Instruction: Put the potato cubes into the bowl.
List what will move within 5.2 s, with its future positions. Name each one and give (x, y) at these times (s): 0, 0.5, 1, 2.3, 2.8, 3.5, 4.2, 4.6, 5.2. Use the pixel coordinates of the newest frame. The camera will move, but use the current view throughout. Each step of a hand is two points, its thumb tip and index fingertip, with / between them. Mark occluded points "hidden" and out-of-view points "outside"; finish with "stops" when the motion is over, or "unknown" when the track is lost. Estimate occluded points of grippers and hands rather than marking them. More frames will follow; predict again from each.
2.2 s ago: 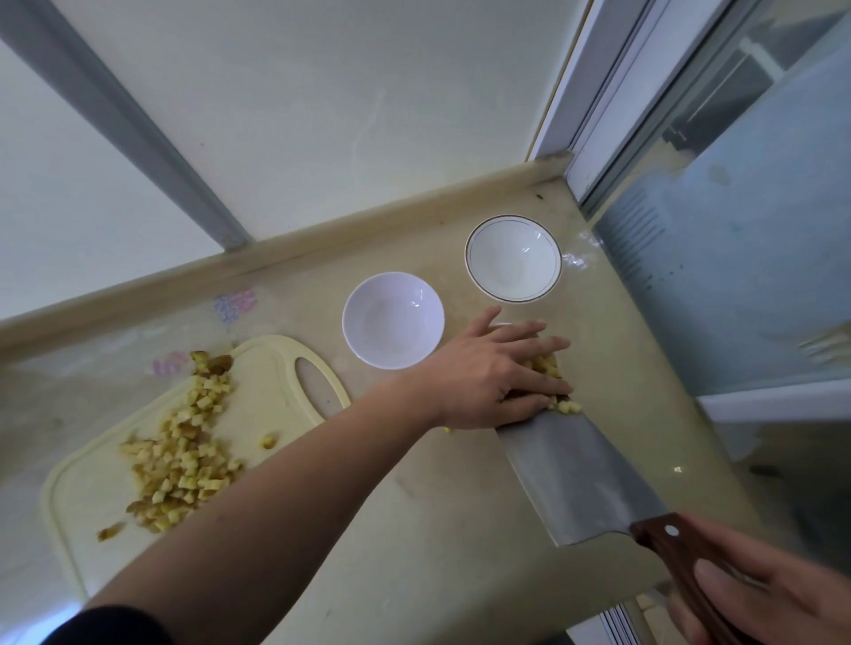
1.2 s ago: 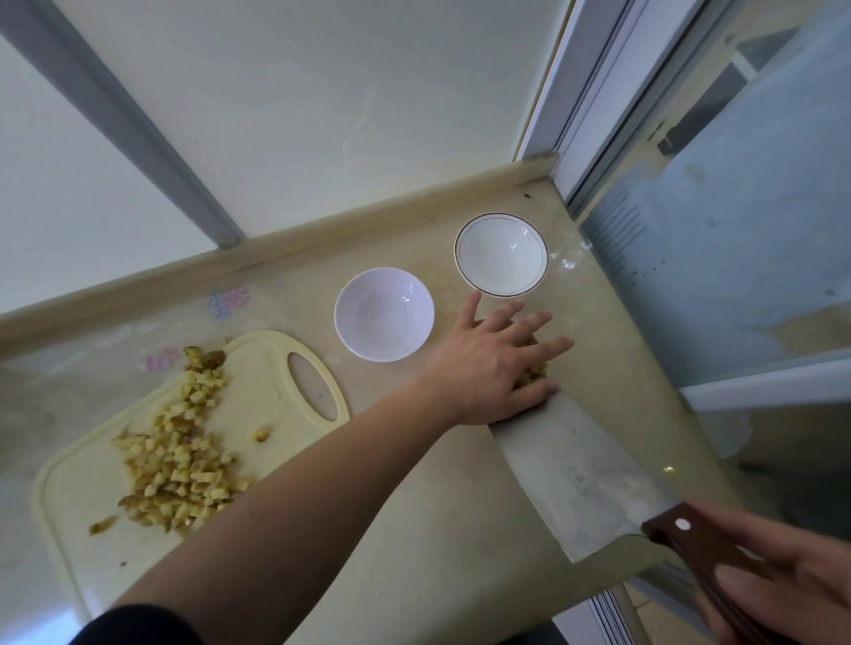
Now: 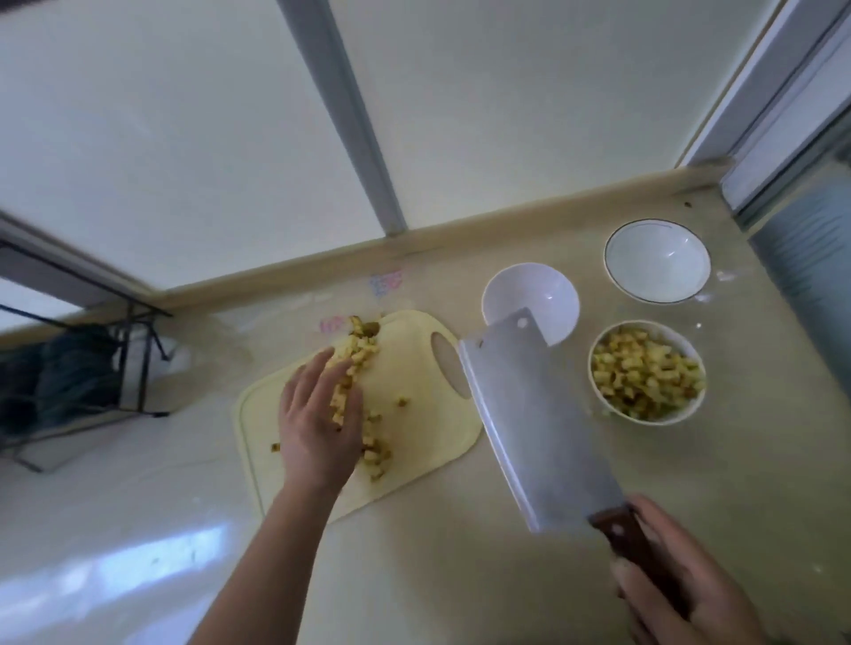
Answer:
cleaver with brown wooden handle: hidden (461, 383) (436, 402) (494, 428) (604, 390) (565, 317) (564, 318) (562, 312) (559, 296)
batch of potato cubes: (355, 362) (355, 362) (361, 386) (435, 382) (550, 355) (529, 316) (540, 314) stops

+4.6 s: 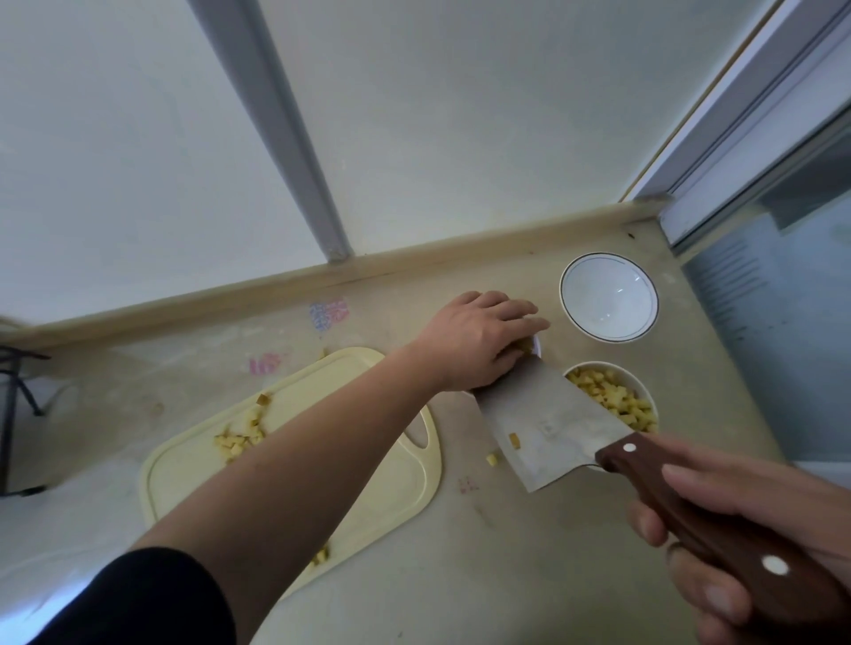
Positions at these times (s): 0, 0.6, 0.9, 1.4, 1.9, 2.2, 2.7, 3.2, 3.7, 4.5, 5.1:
cleaver with brown wooden handle: (574, 429) (613, 479) (610, 490) (619, 538) (423, 497) (406, 509) (368, 525) (315, 529) (332, 544) (539, 519) (546, 411)
batch of potato cubes: (241, 435) (241, 435) (241, 435) (241, 435) (275, 523) (273, 528) (269, 531) (253, 519) (323, 498) (491, 444) (502, 382)
left hand: (513, 348)/(535, 323) (547, 429)/(542, 320) (520, 388)/(507, 314) (461, 338)/(461, 300) (277, 442)/(277, 406) (263, 466)/(265, 439) (288, 496)/(275, 443) (281, 484)/(255, 428) (309, 462)/(289, 414) (539, 368)/(512, 361) (551, 310)/(541, 330)

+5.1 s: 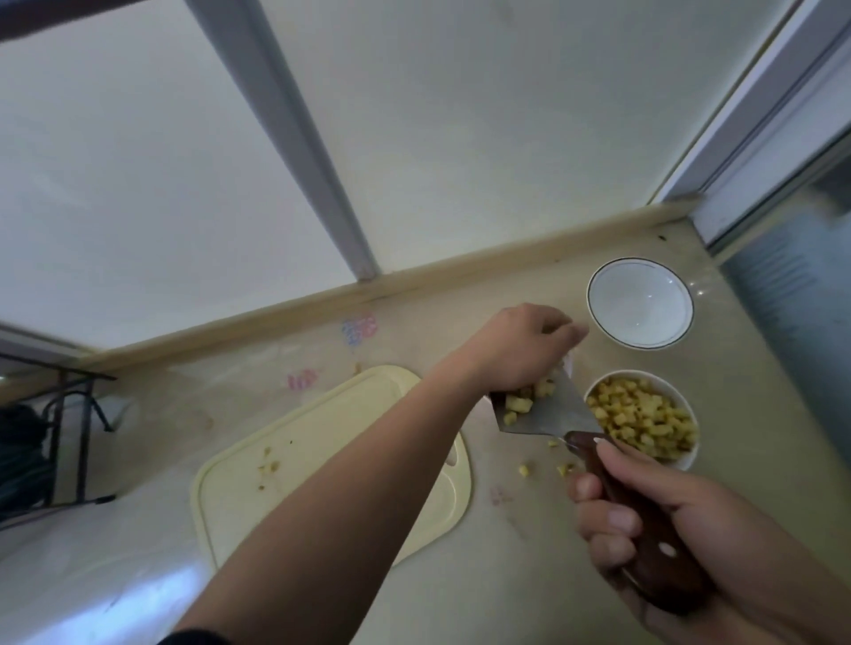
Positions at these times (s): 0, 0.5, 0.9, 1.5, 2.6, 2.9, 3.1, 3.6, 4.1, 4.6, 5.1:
cleaver with brown wooden handle: (569, 426) (573, 429) (564, 436) (575, 460) (643, 542) (677, 578) (650, 594) (580, 629) (520, 564) (414, 495) (395, 460)
batch of potato cubes: (527, 395) (528, 378) (531, 368) (535, 351) (520, 364) stops
left hand: (576, 320)/(567, 340) (563, 409)/(577, 336) (553, 393)/(560, 321) (553, 364)/(542, 296) (551, 362)/(559, 309) (462, 334)/(467, 313) (439, 418)/(439, 404) (414, 452)/(422, 450) (349, 487)/(359, 476) (308, 482)/(303, 453) (522, 471)/(526, 437)
right hand: (597, 444)/(595, 435) (609, 439)/(575, 417) (588, 451)/(581, 451) (605, 498)/(571, 464) outside/(647, 585) outside/(679, 617) outside/(656, 614) outside/(607, 637) outside/(556, 611) (453, 570)/(433, 534) (471, 596)/(485, 579)

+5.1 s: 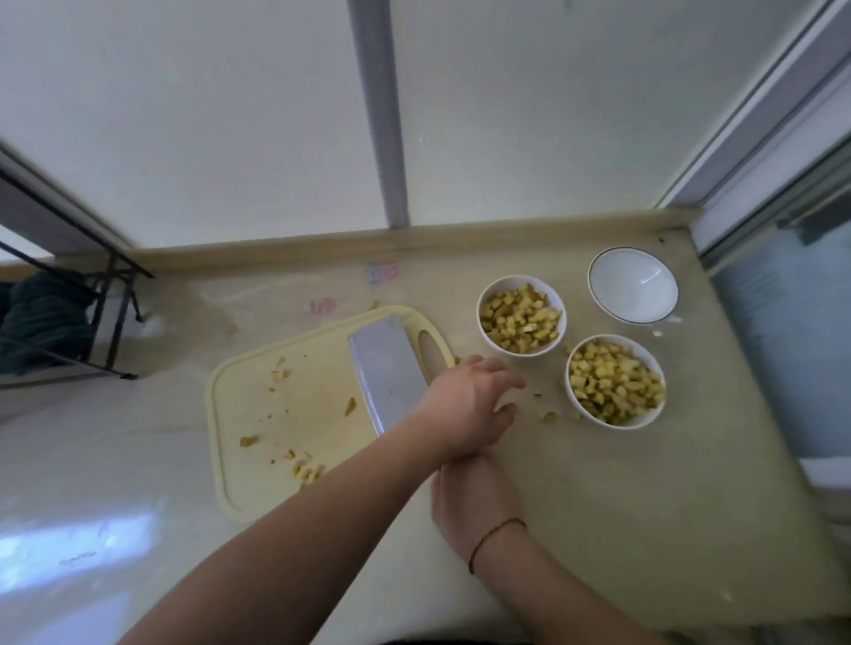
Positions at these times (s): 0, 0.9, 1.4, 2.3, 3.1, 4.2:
cleaver with brown wooden handle: (396, 388) (408, 411) stops
deep white bowl of potato cubes: (616, 382) (638, 393) (675, 401) stops
batch of potato cubes: (616, 382) (630, 390) (678, 398) stops
left hand: (511, 402)/(519, 378) (587, 418)/(570, 377) (536, 410)/(526, 408) (502, 415)/(508, 421) (516, 435)/(472, 450) (486, 431)/(478, 458)
right hand: (446, 509)/(461, 498) (602, 424)/(662, 330) (579, 380)/(573, 349) (537, 411)/(538, 403) (551, 432)/(550, 433) (489, 440)/(486, 443)

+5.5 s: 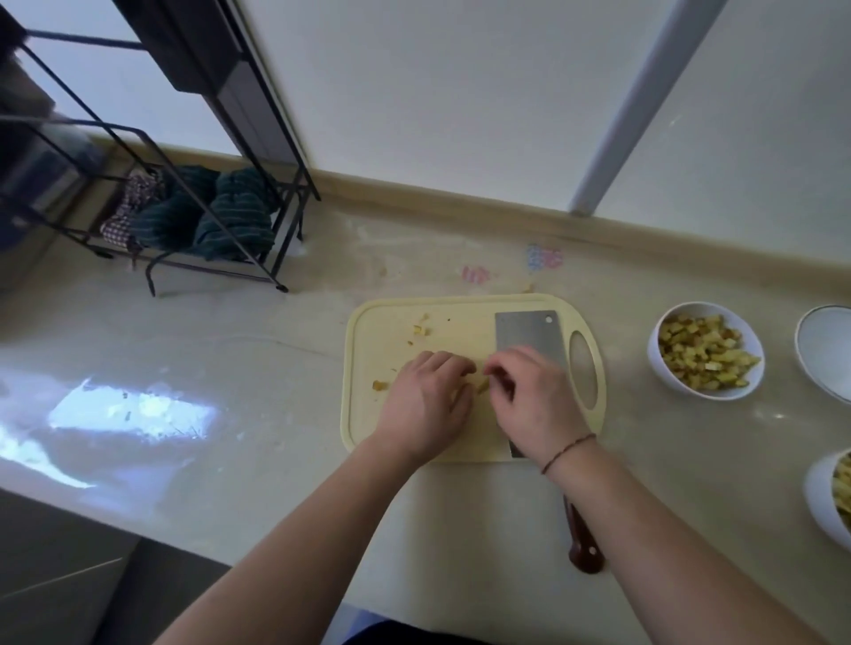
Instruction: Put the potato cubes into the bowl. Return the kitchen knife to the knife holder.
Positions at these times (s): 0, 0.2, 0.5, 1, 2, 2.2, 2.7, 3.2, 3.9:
cleaver with brown wooden handle: (535, 339) (535, 339) (540, 413) (557, 421) (672, 325) hidden hidden hidden outside
left hand: (463, 383)/(467, 373) (450, 375)/(461, 348) (455, 427)/(446, 352) (440, 437)/(420, 360) (454, 309)/(474, 165) unknown
right hand: (499, 379)/(488, 375) (492, 375)/(470, 366) (542, 477)/(586, 430) (555, 481)/(594, 432) (793, 493)/(825, 401) unknown

